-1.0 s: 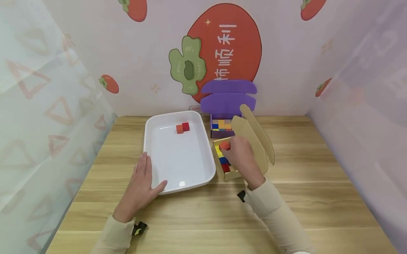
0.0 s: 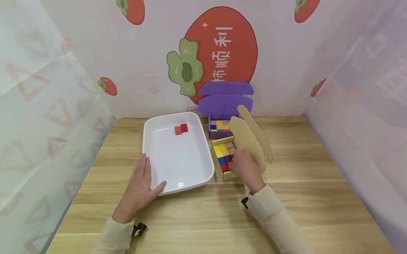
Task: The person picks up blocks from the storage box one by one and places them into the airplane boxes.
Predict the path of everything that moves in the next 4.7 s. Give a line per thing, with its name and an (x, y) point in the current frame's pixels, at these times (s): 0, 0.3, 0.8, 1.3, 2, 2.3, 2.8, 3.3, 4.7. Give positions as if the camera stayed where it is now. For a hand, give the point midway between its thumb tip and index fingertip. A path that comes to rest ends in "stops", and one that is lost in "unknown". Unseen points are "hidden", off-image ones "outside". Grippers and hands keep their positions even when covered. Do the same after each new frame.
red block: (184, 128) (184, 128) (184, 128) (184, 128) (184, 128) (184, 128) (184, 128) (181, 129) (234, 154)
right hand: (234, 167) (231, 167) (233, 168) (237, 165) (232, 158) (206, 142) (184, 127) (183, 124) (237, 153)

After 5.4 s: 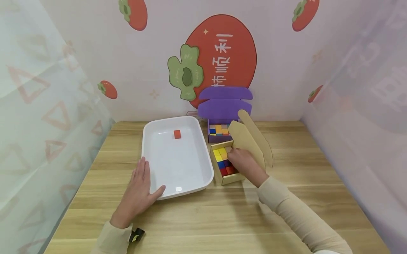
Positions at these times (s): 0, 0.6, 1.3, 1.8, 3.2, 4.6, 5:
orange block: (177, 134) (177, 134) (177, 134) (176, 136) hidden hidden (257, 165)
right hand: (234, 159) (228, 157) (175, 130) (176, 132) (236, 159) (226, 170) (229, 180)

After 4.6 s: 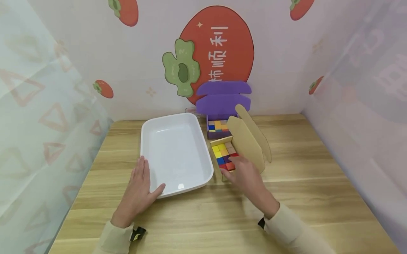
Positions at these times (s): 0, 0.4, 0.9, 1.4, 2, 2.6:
brown cardboard airplane box: (231, 158) (232, 159) (239, 156) (244, 153) (260, 148) (279, 137)
right hand: (226, 167) (229, 177) (248, 173) (255, 164) (276, 156) (295, 147)

